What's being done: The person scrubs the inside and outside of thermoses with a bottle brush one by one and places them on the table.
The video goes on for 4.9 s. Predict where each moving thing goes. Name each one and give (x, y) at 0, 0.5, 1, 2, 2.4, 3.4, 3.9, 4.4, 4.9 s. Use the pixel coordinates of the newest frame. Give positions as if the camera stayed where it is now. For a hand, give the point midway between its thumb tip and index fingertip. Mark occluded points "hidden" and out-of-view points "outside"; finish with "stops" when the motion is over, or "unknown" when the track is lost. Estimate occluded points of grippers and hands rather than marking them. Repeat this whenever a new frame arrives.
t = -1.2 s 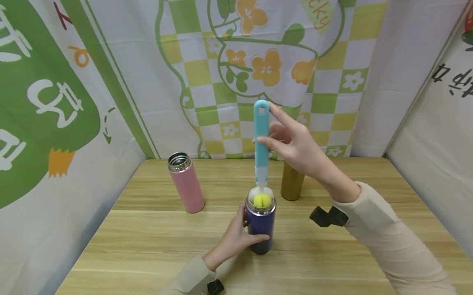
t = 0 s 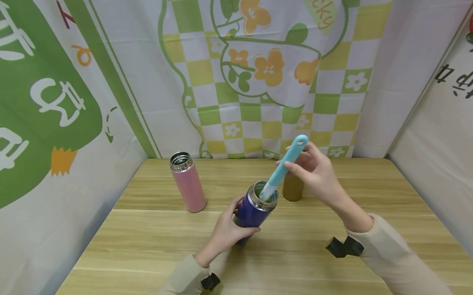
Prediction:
blue thermos: (251, 214) (242, 211) (241, 214) (239, 219) (237, 219) (249, 213) (248, 213) (244, 216) (239, 219)
sponge bottle brush with teal handle: (271, 185) (277, 187) (284, 193) (306, 189) (313, 186) (285, 196) (283, 198) (296, 193) (306, 192)
left hand: (248, 210) (239, 210) (238, 215) (237, 219) (235, 218) (246, 214) (246, 214) (242, 216) (237, 220)
right hand: (278, 158) (297, 163) (307, 172) (331, 168) (338, 167) (307, 180) (303, 182) (321, 177) (331, 174)

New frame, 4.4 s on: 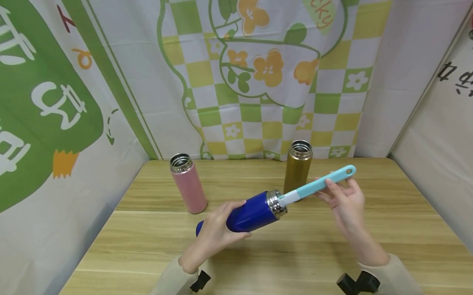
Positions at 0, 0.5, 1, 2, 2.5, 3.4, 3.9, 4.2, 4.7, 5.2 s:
sponge bottle brush with teal handle: (296, 194) (305, 193) (313, 190) (302, 189) (281, 197) (296, 195) (308, 192) (313, 193) (320, 191) (314, 193)
right hand: (321, 178) (331, 174) (338, 173) (326, 171) (302, 183) (320, 175) (334, 173) (339, 175) (347, 173) (340, 173)

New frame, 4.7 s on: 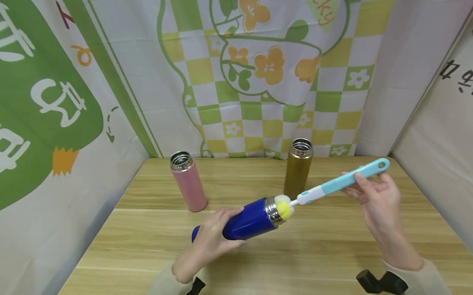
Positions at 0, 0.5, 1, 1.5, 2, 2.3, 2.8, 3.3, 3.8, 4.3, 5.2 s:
blue thermos: (239, 224) (242, 223) (247, 224) (249, 222) (242, 222) (240, 224) (236, 225) (233, 225) (232, 224) (222, 222) (233, 222)
sponge bottle brush with teal handle: (321, 190) (315, 192) (296, 200) (283, 204) (304, 195) (308, 195) (318, 194) (327, 191) (336, 189) (356, 185) (332, 179)
left hand: (238, 224) (240, 224) (244, 224) (248, 223) (240, 223) (237, 224) (234, 226) (232, 226) (230, 224) (221, 222) (231, 224)
right hand: (348, 172) (341, 172) (321, 182) (306, 187) (328, 176) (334, 176) (344, 177) (355, 175) (364, 174) (389, 173) (361, 164)

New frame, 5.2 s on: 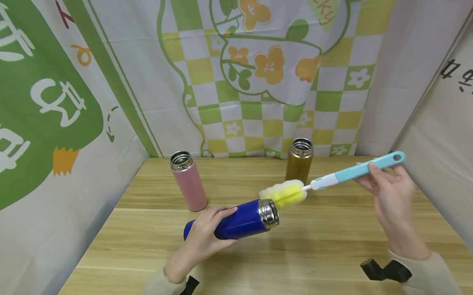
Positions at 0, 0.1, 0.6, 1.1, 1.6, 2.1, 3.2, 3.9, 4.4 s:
blue thermos: (234, 222) (235, 223) (233, 224) (227, 218) (228, 218) (232, 216) (240, 225) (251, 224) (250, 219)
sponge bottle brush with teal handle: (333, 179) (332, 175) (329, 175) (332, 185) (337, 189) (340, 186) (339, 183) (324, 162) (317, 171)
left hand: (231, 223) (232, 224) (232, 223) (228, 218) (225, 218) (225, 217) (223, 202) (233, 200) (232, 195)
right hand: (362, 164) (361, 162) (359, 164) (360, 166) (362, 170) (367, 169) (369, 168) (351, 148) (340, 151)

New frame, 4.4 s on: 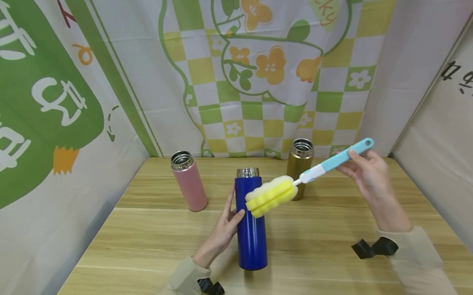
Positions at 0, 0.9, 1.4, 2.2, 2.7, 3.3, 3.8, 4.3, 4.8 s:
sponge bottle brush with teal handle: (317, 171) (307, 195) (314, 172) (330, 161) (339, 167) (339, 168) (331, 161) (322, 169) (310, 195)
left hand: (232, 195) (230, 192) (232, 198) (234, 203) (230, 201) (231, 204) (235, 206) (233, 203) (230, 195)
right hand: (340, 152) (324, 166) (336, 152) (357, 151) (368, 156) (367, 157) (359, 149) (347, 150) (327, 163)

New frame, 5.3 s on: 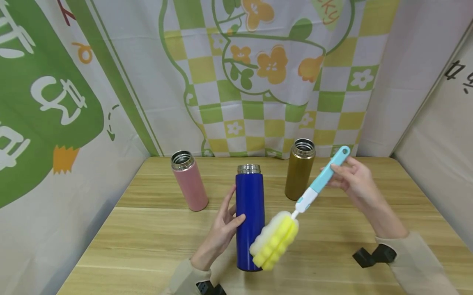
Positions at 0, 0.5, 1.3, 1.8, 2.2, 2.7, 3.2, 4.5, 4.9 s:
blue thermos: (251, 218) (250, 224) (247, 228) (245, 225) (246, 227) (249, 227) (250, 225) (251, 218) (252, 220)
sponge bottle brush with teal handle: (307, 197) (321, 171) (332, 154) (345, 165) (343, 167) (332, 159) (322, 168) (312, 177) (316, 163)
right hand: (322, 164) (341, 148) (362, 138) (377, 151) (375, 153) (362, 144) (348, 146) (333, 150) (340, 137)

